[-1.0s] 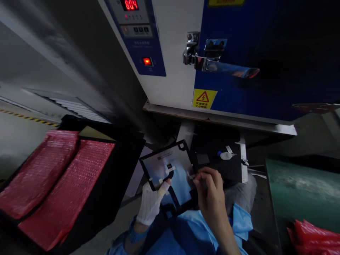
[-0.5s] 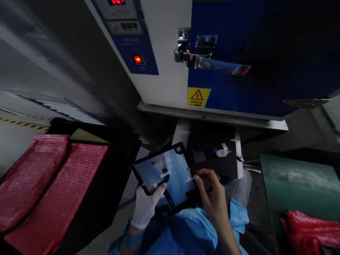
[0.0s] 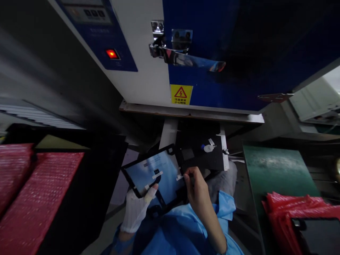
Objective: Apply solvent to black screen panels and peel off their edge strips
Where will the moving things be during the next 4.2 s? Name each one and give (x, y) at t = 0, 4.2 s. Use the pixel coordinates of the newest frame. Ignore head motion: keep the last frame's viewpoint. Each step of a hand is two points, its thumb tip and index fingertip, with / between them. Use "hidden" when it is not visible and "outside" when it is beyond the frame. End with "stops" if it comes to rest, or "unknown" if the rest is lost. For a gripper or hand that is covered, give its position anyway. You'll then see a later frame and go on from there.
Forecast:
black screen panel: (158, 182) (186, 219)
left hand: (153, 186)/(151, 188) (178, 191)/(164, 202)
right hand: (186, 173)/(184, 177) (211, 206)/(206, 203)

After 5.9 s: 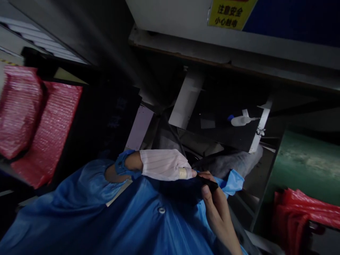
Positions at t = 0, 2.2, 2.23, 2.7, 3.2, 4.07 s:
black screen panel: (185, 190) (186, 194) (186, 194) (190, 193) (193, 194) (195, 193)
right hand: (202, 185)/(193, 176) (224, 226)/(205, 188) (223, 227)/(204, 188) (221, 236)/(205, 190) (230, 218)/(212, 203) (235, 200)/(221, 204)

